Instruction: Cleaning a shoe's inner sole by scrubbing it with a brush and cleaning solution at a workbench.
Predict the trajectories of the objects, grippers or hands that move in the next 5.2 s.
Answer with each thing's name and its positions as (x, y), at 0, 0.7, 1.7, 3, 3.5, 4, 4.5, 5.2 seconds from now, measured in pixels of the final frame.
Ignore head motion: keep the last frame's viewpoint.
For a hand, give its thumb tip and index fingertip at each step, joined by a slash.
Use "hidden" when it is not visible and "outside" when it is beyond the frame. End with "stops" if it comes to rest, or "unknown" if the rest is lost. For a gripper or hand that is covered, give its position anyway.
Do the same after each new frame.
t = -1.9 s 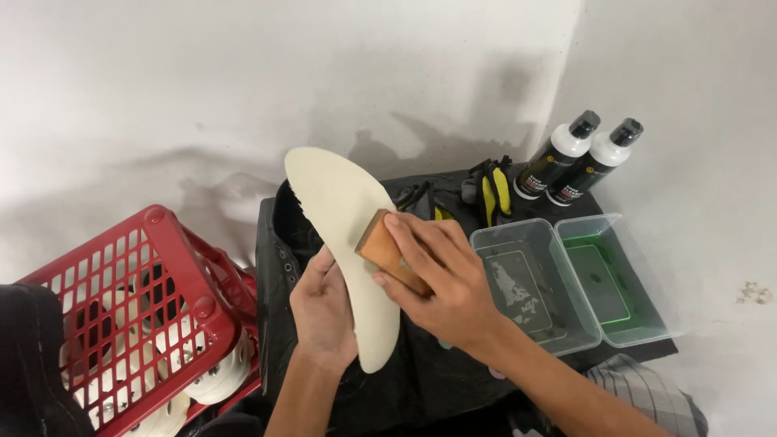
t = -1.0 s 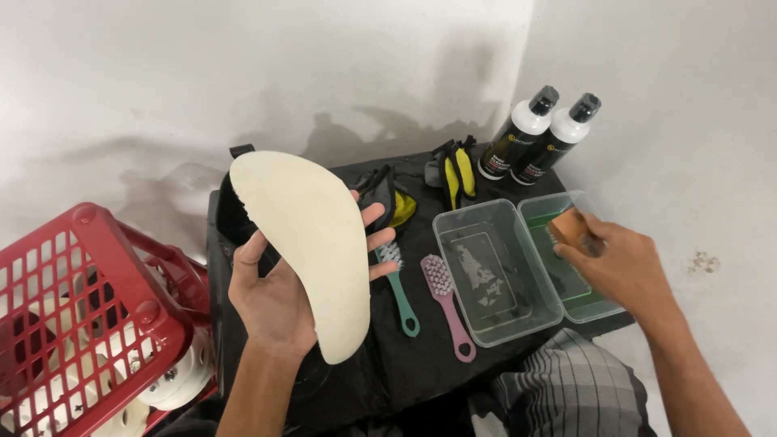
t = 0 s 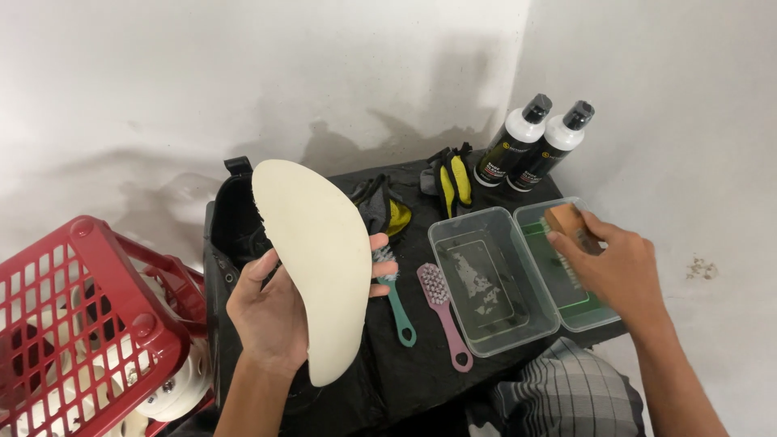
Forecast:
left hand: (273, 254)/(326, 234) (263, 239)/(345, 207) (334, 259)/(328, 196) (277, 228)/(351, 229) (271, 240)/(364, 225) (263, 238)/(352, 223) (301, 242)/(386, 246) (261, 240)/(356, 234)
right hand: (553, 236)/(581, 215) (493, 236)/(477, 219) (336, 218)/(331, 183) (335, 229)/(327, 197) (341, 215)/(339, 173) (329, 230)/(326, 189) (359, 176)/(361, 149) (341, 235)/(337, 199)

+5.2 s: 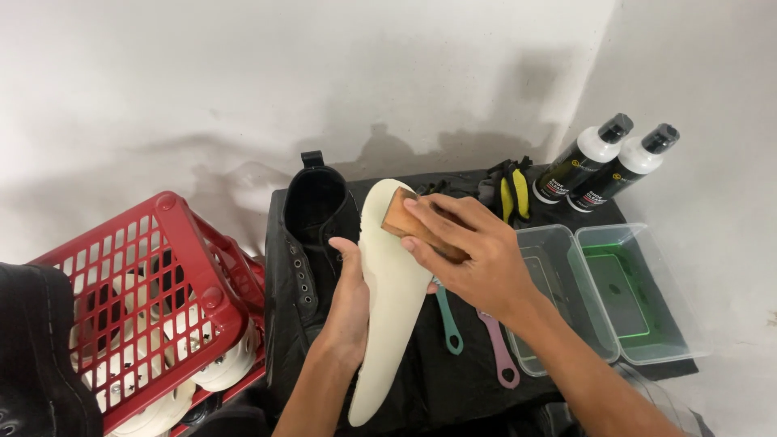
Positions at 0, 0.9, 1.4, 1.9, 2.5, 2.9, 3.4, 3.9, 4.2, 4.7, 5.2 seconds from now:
left hand: (332, 237)/(417, 240) (341, 232)/(386, 220) (359, 242)/(412, 238) (328, 223)/(382, 222) (340, 228)/(389, 207) (355, 237)/(422, 217) (351, 225)/(413, 225) (353, 226)/(422, 236) (327, 224)/(406, 219) (312, 229)/(392, 212) (329, 223)/(393, 220)
right hand: (411, 241)/(413, 206) (387, 273)/(379, 247) (397, 248)/(393, 223) (369, 299)/(360, 273) (377, 281)/(372, 253) (397, 253)/(399, 217) (388, 277)/(386, 249) (404, 254)/(405, 221) (396, 258)/(396, 230) (376, 294)/(367, 271) (415, 237)/(415, 207)

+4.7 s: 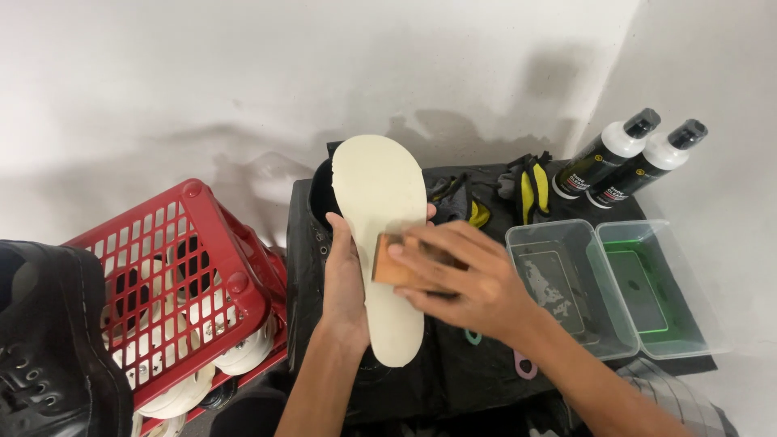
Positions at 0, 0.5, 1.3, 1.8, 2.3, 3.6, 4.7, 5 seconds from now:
left hand: (336, 216)/(414, 202) (354, 211)/(415, 210) (347, 222)/(430, 214) (403, 221)/(439, 266) (382, 220)/(454, 219) (344, 217)/(429, 211) (346, 214)/(429, 193) (346, 216)/(429, 192)
right hand: (400, 281)/(393, 257) (437, 227)/(440, 196) (427, 251)/(431, 217) (419, 284)/(426, 246) (411, 301)/(420, 264) (400, 379)/(387, 341) (415, 334)/(420, 298) (418, 347)/(422, 307)

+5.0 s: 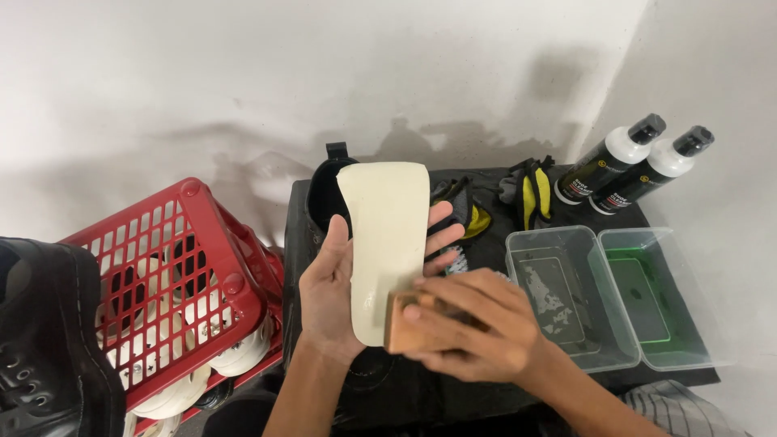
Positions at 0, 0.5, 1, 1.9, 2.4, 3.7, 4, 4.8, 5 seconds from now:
left hand: (338, 216)/(424, 194) (331, 213)/(418, 195) (322, 212)/(411, 190) (325, 222)/(441, 212) (331, 226)/(452, 222) (321, 226)/(458, 226) (321, 226)/(428, 228) (383, 252)/(428, 204) (386, 278)/(425, 229)
right hand: (409, 351)/(414, 310) (407, 358)/(406, 317) (405, 370)/(407, 327) (397, 364)/(402, 317) (393, 333)/(408, 292) (400, 373)/(402, 315) (394, 373)/(396, 334) (407, 341)/(417, 293) (415, 329)/(432, 282)

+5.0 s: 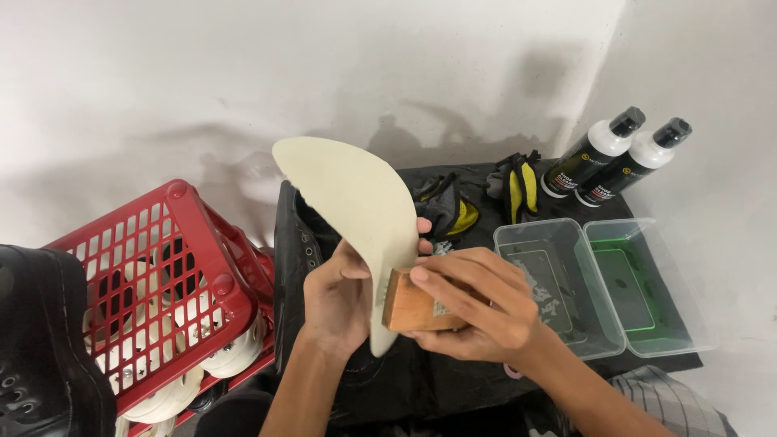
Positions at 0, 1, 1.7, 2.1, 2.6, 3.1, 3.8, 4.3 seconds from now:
left hand: (372, 272)/(410, 223) (363, 217)/(437, 227) (334, 222)/(427, 232) (338, 220)/(425, 227) (347, 219)/(415, 218) (337, 213)/(422, 216) (322, 212)/(421, 227) (315, 214)/(408, 206)
right hand: (402, 321)/(417, 274) (379, 316)/(386, 273) (372, 320)/(382, 274) (377, 309)/(384, 264) (376, 310)/(386, 254) (372, 307)/(387, 254) (364, 331)/(390, 269) (362, 406)/(376, 329)

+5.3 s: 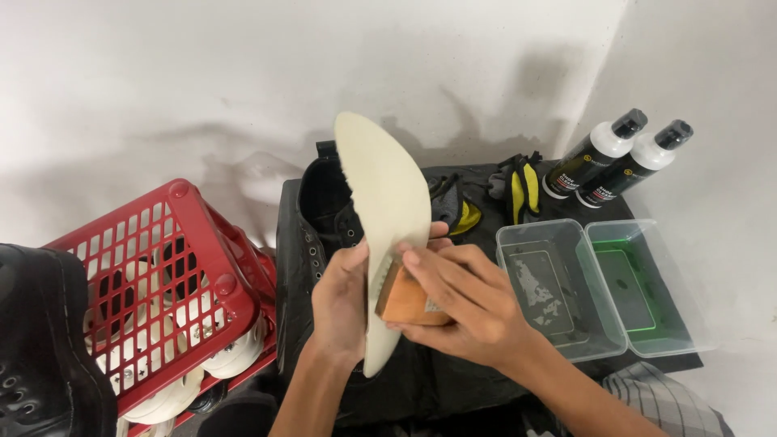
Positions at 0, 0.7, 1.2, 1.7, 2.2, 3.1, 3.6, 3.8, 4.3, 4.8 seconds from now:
left hand: (368, 244)/(437, 228) (364, 229)/(426, 211) (404, 243)/(481, 246) (378, 239)/(441, 231) (366, 229)/(420, 234) (329, 226)/(410, 224) (324, 220)/(385, 224) (332, 224)/(397, 222) (329, 224)/(430, 223) (322, 215)/(398, 193)
right hand: (385, 313)/(409, 257) (420, 248)/(436, 204) (443, 208)/(461, 170) (428, 275)/(424, 234) (410, 279)/(406, 240) (386, 300)/(394, 254) (378, 316)/(381, 268) (382, 300)/(386, 257) (382, 302)/(386, 264) (382, 276)/(383, 238)

